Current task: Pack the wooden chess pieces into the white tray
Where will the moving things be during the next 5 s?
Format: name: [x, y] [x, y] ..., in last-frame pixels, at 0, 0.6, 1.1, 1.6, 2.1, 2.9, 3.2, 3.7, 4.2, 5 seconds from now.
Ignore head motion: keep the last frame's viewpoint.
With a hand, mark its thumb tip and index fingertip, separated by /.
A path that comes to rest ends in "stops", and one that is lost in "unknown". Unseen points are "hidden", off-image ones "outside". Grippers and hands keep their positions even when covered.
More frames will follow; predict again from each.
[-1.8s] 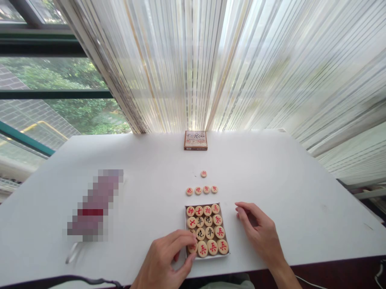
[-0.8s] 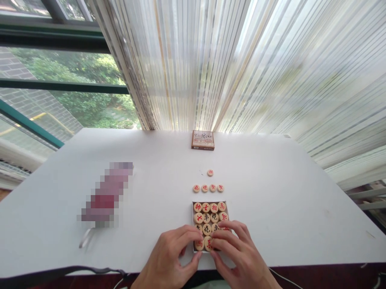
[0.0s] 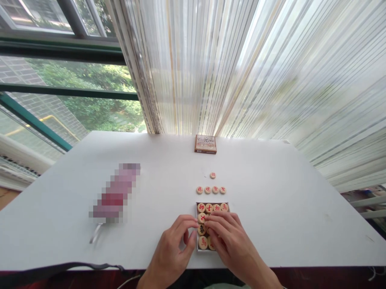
round wooden chess piece with red character: [213, 175] [213, 175] [213, 175] [236, 195] [242, 211] [210, 235] [208, 234] [206, 233] [201, 228] [209, 236]
left hand: [194, 232]/[199, 229] [195, 232]/[199, 230] [194, 230]/[199, 229] [194, 231]/[198, 229] [193, 233]/[198, 229] [207, 238]/[207, 233] [205, 236]/[204, 231] [206, 238]/[205, 227] [200, 234]/[198, 222] [205, 243]/[208, 234]
right hand: [213, 230]/[204, 225] [228, 213]/[220, 206] [227, 182]/[211, 175] [241, 201]/[236, 196] [243, 216]/[239, 208] [217, 243]/[210, 231] [217, 244]/[208, 232] [215, 242]/[209, 233] [221, 237]/[214, 229] [216, 237]/[213, 235]

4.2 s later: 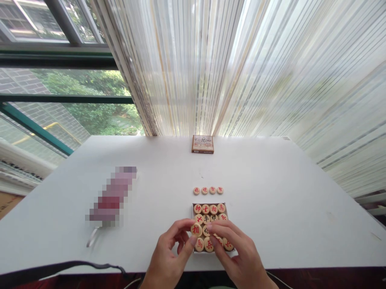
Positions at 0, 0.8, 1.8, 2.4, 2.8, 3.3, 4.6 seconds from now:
round wooden chess piece with red character: [196, 230] [204, 237] [230, 216] [223, 217] [225, 224] [209, 224] [197, 230]
left hand: [195, 235]/[193, 223] [200, 245]/[203, 235] [186, 225]/[199, 218] [189, 225]/[200, 215] [187, 227]/[201, 219] [187, 227]/[200, 219] [186, 225]/[199, 216]
right hand: [215, 238]/[207, 230] [209, 239]/[207, 236] [227, 218]/[228, 212] [223, 218]/[225, 212] [218, 221]/[224, 220] [209, 228]/[206, 222] [201, 235]/[195, 234]

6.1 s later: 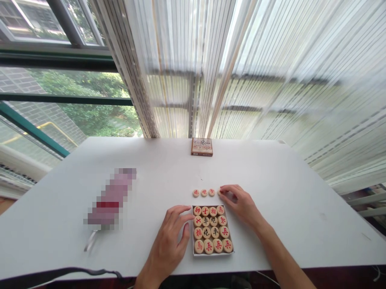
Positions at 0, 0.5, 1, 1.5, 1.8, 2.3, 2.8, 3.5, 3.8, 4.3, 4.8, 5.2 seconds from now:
round wooden chess piece with red character: [220, 192] [228, 206] [219, 212] [205, 235] [205, 235] [207, 234] [221, 211] [223, 213] [223, 213] [225, 219] [236, 219] [220, 220]
left hand: [185, 224]/[194, 219] [186, 225]/[195, 220] [189, 227]/[194, 221] [204, 235]/[205, 228] [202, 236]/[205, 226] [203, 239]/[204, 225] [189, 221]/[191, 217] [190, 225]/[192, 221] stops
right hand: [223, 195]/[221, 193] [230, 210]/[229, 207] [218, 228]/[217, 221] [208, 242]/[207, 240] [212, 243]/[208, 241] [211, 242]/[207, 233] [231, 219]/[219, 209] [227, 220]/[218, 209] [230, 224]/[220, 210] [231, 225]/[220, 214] [240, 218]/[231, 216] [224, 227]/[221, 222]

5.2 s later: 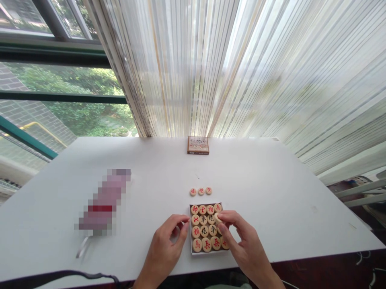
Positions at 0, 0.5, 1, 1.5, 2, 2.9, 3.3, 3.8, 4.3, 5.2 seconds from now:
round wooden chess piece with red character: [218, 218] [198, 237] [200, 239] [212, 221] [204, 219] stops
round wooden chess piece with red character: [209, 190] [209, 190] [209, 190] [209, 190] [209, 190] [209, 190] [209, 190] [208, 182] [212, 202] [224, 209]
left hand: [187, 224]/[189, 221] [188, 225]/[190, 221] [188, 224]/[190, 221] [187, 224]/[190, 221] [187, 224]/[190, 221] [191, 199]/[193, 194] [208, 192]/[211, 184] [210, 187]/[216, 180] [214, 207]/[213, 196] [185, 206]/[187, 205]
right hand: [221, 225]/[218, 220] [214, 226]/[207, 225] [203, 242]/[197, 240] [215, 225]/[209, 224] [208, 224]/[201, 224] [228, 210]/[224, 211] [237, 202]/[233, 203] [239, 200]/[234, 201] [233, 205]/[228, 204] [223, 211]/[221, 207]

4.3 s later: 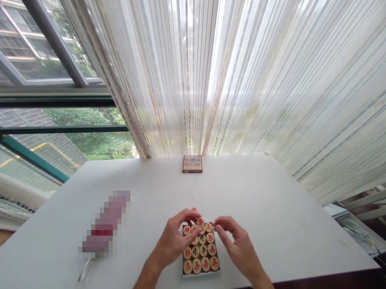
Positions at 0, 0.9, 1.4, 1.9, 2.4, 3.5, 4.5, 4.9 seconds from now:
round wooden chess piece with red character: [200, 222] [211, 230] [208, 239] [203, 241] [201, 247] [203, 250] stops
left hand: [200, 228]/[201, 217] [177, 227]/[179, 226] [177, 228]/[179, 227] [177, 228]/[179, 226] [178, 228]/[179, 226] [184, 247]/[194, 242] [185, 214]/[185, 206] [185, 213]/[186, 208]
right hand: [218, 226]/[215, 224] [208, 232]/[208, 228] [205, 239]/[207, 242] [203, 241]/[200, 245] [201, 245]/[200, 249] [214, 258]/[202, 251] [227, 224]/[224, 218] [228, 224]/[225, 218]

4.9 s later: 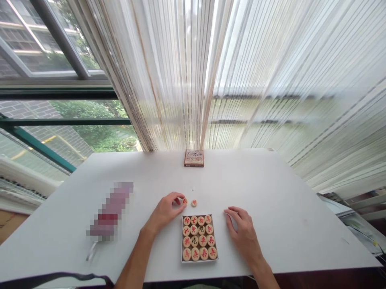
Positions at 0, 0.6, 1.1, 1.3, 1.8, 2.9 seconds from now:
round wooden chess piece with red character: [184, 201] [196, 221] [201, 229] stops
round wooden chess piece with red character: [194, 203] [194, 203] [194, 203] [194, 203] [194, 203] [189, 197]
left hand: [186, 204]/[187, 200] [197, 225]/[197, 218] [202, 237]/[203, 226] [202, 236]/[204, 225] [191, 203]/[195, 201] [194, 200]/[193, 197]
right hand: [228, 217]/[225, 211] [228, 217]/[225, 212] [228, 217]/[225, 211] [229, 217]/[225, 211] [225, 230]/[209, 227] [222, 236]/[203, 231]

